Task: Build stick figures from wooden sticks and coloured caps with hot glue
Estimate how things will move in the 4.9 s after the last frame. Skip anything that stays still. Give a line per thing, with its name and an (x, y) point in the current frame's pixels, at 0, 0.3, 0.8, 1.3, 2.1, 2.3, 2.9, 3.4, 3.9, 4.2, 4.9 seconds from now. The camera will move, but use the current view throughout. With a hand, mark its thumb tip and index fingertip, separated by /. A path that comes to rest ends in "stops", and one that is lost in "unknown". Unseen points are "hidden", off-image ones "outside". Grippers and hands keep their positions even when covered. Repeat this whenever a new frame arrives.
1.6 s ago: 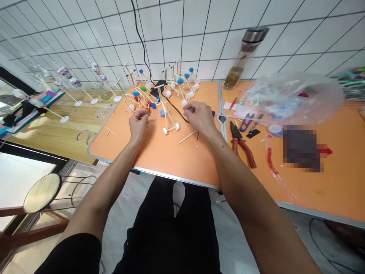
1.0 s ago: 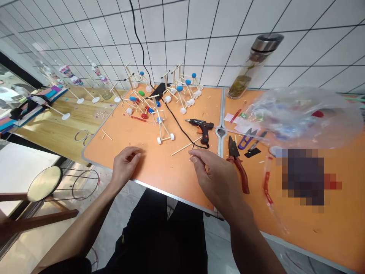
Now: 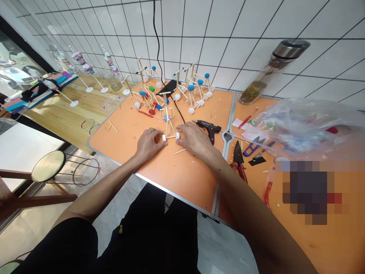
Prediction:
red and clear plastic stick wrapper: (145, 114) (145, 114) (145, 114) (145, 114) hidden hidden (138, 112) (125, 115) (123, 121) stops
left hand: (164, 143)/(163, 136) (164, 142)/(163, 137) (164, 142)/(163, 136) (148, 120)/(145, 119) (148, 98)/(150, 102) (150, 99)/(151, 103) (156, 120)/(160, 119) (145, 119)/(146, 120) (150, 113)/(151, 114) (159, 117)/(160, 113) (165, 119)/(161, 121)
right hand: (179, 140)/(176, 130) (180, 139)/(177, 134) (180, 140)/(177, 135) (186, 129)/(183, 119) (215, 117)/(208, 110) (217, 117)/(210, 113) (217, 117)/(211, 114) (218, 117)/(211, 114) (216, 118)/(209, 115) (214, 117)/(207, 116) (213, 118)/(206, 116)

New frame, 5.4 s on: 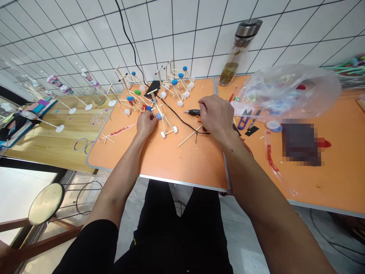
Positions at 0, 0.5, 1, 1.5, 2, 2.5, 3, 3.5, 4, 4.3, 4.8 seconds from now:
left hand: (158, 118)/(155, 121) (157, 119)/(155, 121) (152, 121)/(154, 120) (149, 123)/(153, 118) (150, 121)/(153, 118) (150, 121)/(153, 118) stops

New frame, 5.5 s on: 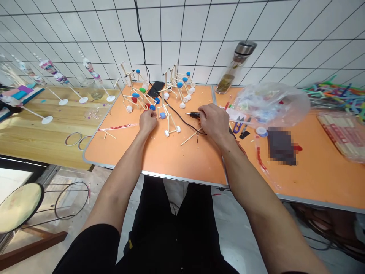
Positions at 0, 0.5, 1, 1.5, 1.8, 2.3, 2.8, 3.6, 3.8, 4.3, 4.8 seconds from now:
right hand: (202, 111)/(197, 112) (201, 111)/(196, 112) (198, 114)/(193, 115) (192, 119)/(188, 121) (192, 120)/(188, 121) (193, 120)/(188, 121) (192, 120)/(188, 122) (192, 119)/(189, 121) (192, 119)/(189, 121) (192, 119)/(188, 121) (193, 118)/(188, 118)

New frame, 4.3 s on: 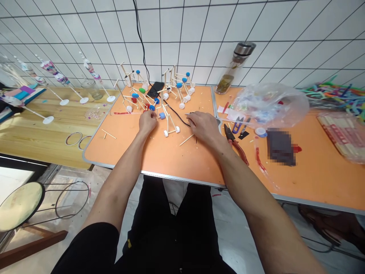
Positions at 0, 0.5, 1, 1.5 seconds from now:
left hand: (152, 119)/(157, 117) (152, 119)/(156, 116) (153, 118)/(155, 116) (149, 109)/(152, 111)
right hand: (191, 119)/(188, 121) (192, 118)/(187, 118) (202, 111)/(196, 99) (198, 109)/(194, 110)

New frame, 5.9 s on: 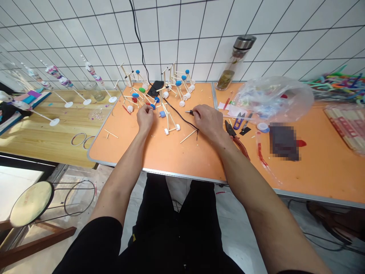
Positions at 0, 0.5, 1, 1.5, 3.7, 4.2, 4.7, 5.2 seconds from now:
left hand: (151, 111)/(152, 110) (158, 115)/(158, 106) unknown
right hand: (197, 112)/(192, 113) (196, 112)/(192, 114) (191, 115)/(186, 116) (176, 123)/(175, 123) (182, 118)/(179, 118) stops

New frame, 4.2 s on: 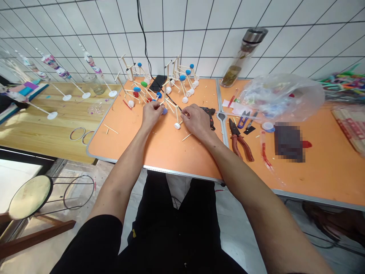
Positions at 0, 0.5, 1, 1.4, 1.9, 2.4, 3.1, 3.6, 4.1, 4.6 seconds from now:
left hand: (162, 106)/(162, 110) (161, 106)/(162, 109) (162, 108)/(164, 103) (161, 107)/(163, 106) (160, 107)/(162, 106) (159, 108)/(157, 102) (165, 109)/(168, 113) (171, 112)/(171, 113) (176, 109)/(172, 113) (174, 108)/(170, 110)

